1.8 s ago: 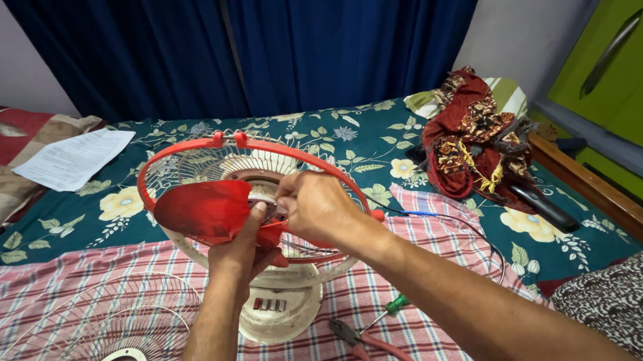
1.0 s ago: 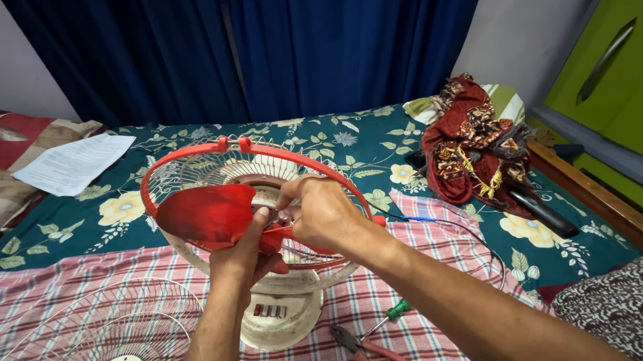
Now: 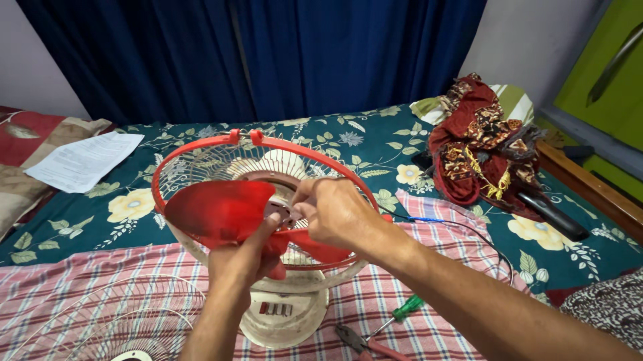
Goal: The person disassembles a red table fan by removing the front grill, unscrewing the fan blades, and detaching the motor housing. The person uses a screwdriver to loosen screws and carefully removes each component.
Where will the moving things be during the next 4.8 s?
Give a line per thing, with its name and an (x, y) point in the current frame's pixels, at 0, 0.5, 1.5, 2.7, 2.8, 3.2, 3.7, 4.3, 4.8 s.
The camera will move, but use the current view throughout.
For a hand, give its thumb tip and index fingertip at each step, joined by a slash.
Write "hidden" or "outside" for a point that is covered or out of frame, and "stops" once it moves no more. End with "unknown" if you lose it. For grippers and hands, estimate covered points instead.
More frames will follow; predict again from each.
red three-blade fan propeller: (258, 223) (247, 272) (165, 337) outside outside outside outside outside outside
clear-handled tester screwdriver: (289, 212) (311, 231) (245, 312) outside outside outside outside outside outside
left hand: (272, 219)/(268, 232) (256, 256)/(260, 263) outside/(200, 354) outside outside outside outside outside outside
right hand: (299, 208)/(296, 201) (303, 237)/(304, 228) (257, 306)/(251, 303) outside outside outside outside outside outside

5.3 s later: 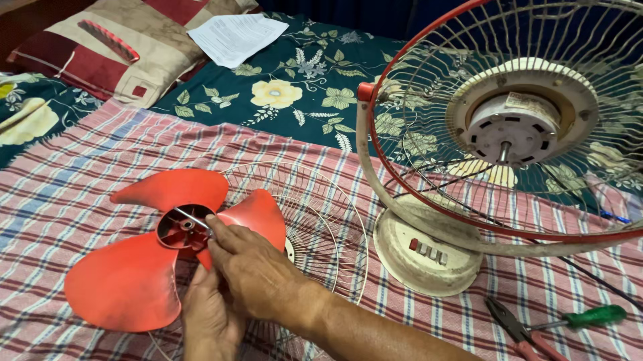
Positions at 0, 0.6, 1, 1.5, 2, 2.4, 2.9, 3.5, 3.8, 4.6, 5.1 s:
red three-blade fan propeller: (187, 228) (215, 263) (220, 266) (222, 262) (245, 211) (250, 214) stops
clear-handled tester screwdriver: (203, 224) (240, 218) (243, 230) (241, 232) (273, 217) (264, 216) (262, 207) (265, 218) (273, 214) (263, 206) (283, 173)
white wire front grill: (266, 261) (266, 261) (266, 261) (247, 263) (254, 223) stops
left hand: (215, 256)/(221, 238) (205, 295)/(228, 290) (192, 281)/(211, 272) (194, 273)/(208, 262) (170, 261)/(163, 240) (204, 211)/(229, 204) (224, 203)/(234, 192) (226, 207)/(249, 203) (243, 205)/(278, 197) (237, 199)/(262, 190) (229, 187)/(257, 171)
right hand: (226, 278)/(213, 242) (234, 248)/(230, 226) (251, 261)/(238, 246) (253, 261)/(237, 244) (274, 235)/(279, 187) (269, 232)/(273, 192) (265, 227)/(260, 190) (268, 234)/(262, 202) (276, 238)/(273, 205) (261, 222)/(261, 190) (288, 190)/(276, 152)

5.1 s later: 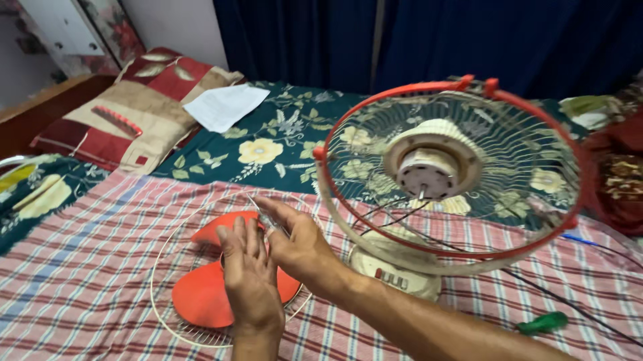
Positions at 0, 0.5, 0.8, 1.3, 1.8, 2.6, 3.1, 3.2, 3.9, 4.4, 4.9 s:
clear-handled tester screwdriver: (264, 218) (380, 134) (482, 63) (467, 71) (465, 79) (471, 79) (465, 82) (467, 80) (481, 83) (476, 67) (474, 68)
red and cream table fan body: (430, 168) (430, 168) (430, 168) (446, 176) (438, 169) (442, 165) (442, 172) (445, 173) (447, 167) (449, 153) (471, 157)
left hand: (220, 234)/(243, 218) (370, 134)/(323, 114) (439, 107)/(402, 63) (437, 130)/(400, 76) (433, 145)/(400, 82) (446, 147)/(414, 78) (438, 142)/(405, 79) (441, 140)/(406, 80) (424, 137)/(411, 85) (426, 134)/(413, 111) (427, 145)/(421, 129)
right hand: (269, 232)/(259, 200) (383, 158)/(360, 122) (465, 109)/(460, 73) (454, 127)/(458, 79) (454, 132)/(456, 85) (461, 132)/(460, 86) (455, 131)/(457, 86) (459, 129)/(463, 78) (495, 120)/(493, 66) (498, 117)/(495, 67) (481, 124)/(496, 76)

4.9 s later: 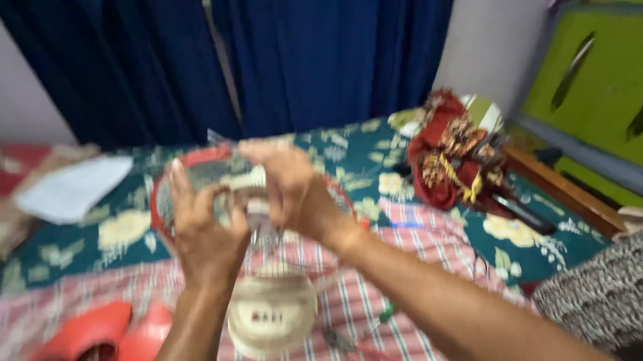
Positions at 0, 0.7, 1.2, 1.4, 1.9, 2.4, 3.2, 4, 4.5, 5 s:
clear-handled tester screwdriver: (227, 142) (236, 154) (237, 154) (236, 152) (235, 155) (236, 155) (255, 215) (273, 217) (276, 221) (273, 228)
left hand: (236, 202)/(225, 190) (255, 233)/(247, 245) (256, 230)/(260, 238) (251, 229)/(265, 236) (258, 234)/(257, 243) (256, 234)/(251, 243) (263, 232)/(257, 241) (258, 227)/(272, 238) stops
right hand: (253, 182)/(244, 146) (272, 178)/(245, 150) (269, 175)/(245, 147) (271, 175)/(247, 147) (268, 175)/(246, 150) (272, 177)/(248, 149) (282, 241)/(257, 209) (286, 234)/(270, 206) (289, 238)/(272, 211) (288, 243)/(270, 216)

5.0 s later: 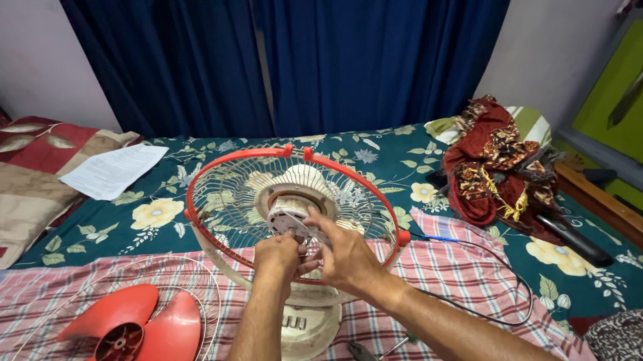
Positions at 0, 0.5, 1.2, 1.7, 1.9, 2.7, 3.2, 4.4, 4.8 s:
clear-handled tester screwdriver: (310, 231) (312, 235) (310, 231) (308, 231) (305, 230) (356, 143) (348, 166) (321, 242) (315, 238)
red and cream table fan body: (290, 214) (292, 213) (294, 212) (292, 214) (289, 213) (304, 214) (319, 224) (293, 236) (283, 246)
left hand: (292, 230)/(303, 240) (289, 231)/(299, 238) (296, 230)/(298, 245) (290, 235)/(297, 246) (290, 234)/(295, 245) (304, 120)/(291, 155) (296, 147)/(300, 146) (276, 205)/(261, 192) (289, 232)/(296, 249)
right hand: (324, 247)/(308, 218) (332, 249)/(308, 219) (334, 248)/(311, 219) (334, 251)/(311, 222) (327, 246)/(308, 218) (353, 152)/(359, 162) (351, 189)/(361, 206) (318, 248)/(316, 213) (311, 249)/(310, 226)

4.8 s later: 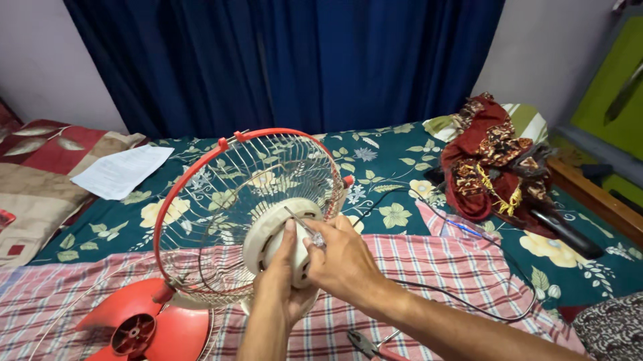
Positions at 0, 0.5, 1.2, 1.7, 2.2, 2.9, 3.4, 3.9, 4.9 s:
clear-handled tester screwdriver: (311, 233) (311, 236) (319, 263) (321, 263) (322, 263) (321, 264) (321, 266) stops
red and cream table fan body: (281, 241) (280, 220) (275, 221) (280, 220) (279, 223) stops
left hand: (287, 227)/(296, 244) (287, 203)/(296, 214) (272, 199)/(291, 220) (276, 199)/(295, 220) (278, 203)/(296, 224) (279, 202)/(299, 228) (278, 204)/(297, 225) (280, 207)/(295, 221) (279, 206)/(293, 227)
right hand: (308, 243)/(307, 221) (313, 250)/(310, 219) (324, 273)/(309, 246) (324, 266)/(311, 246) (330, 273)/(314, 255) (329, 272)/(314, 253) (327, 272)/(312, 255) (329, 271)/(318, 256) (326, 276)/(311, 257)

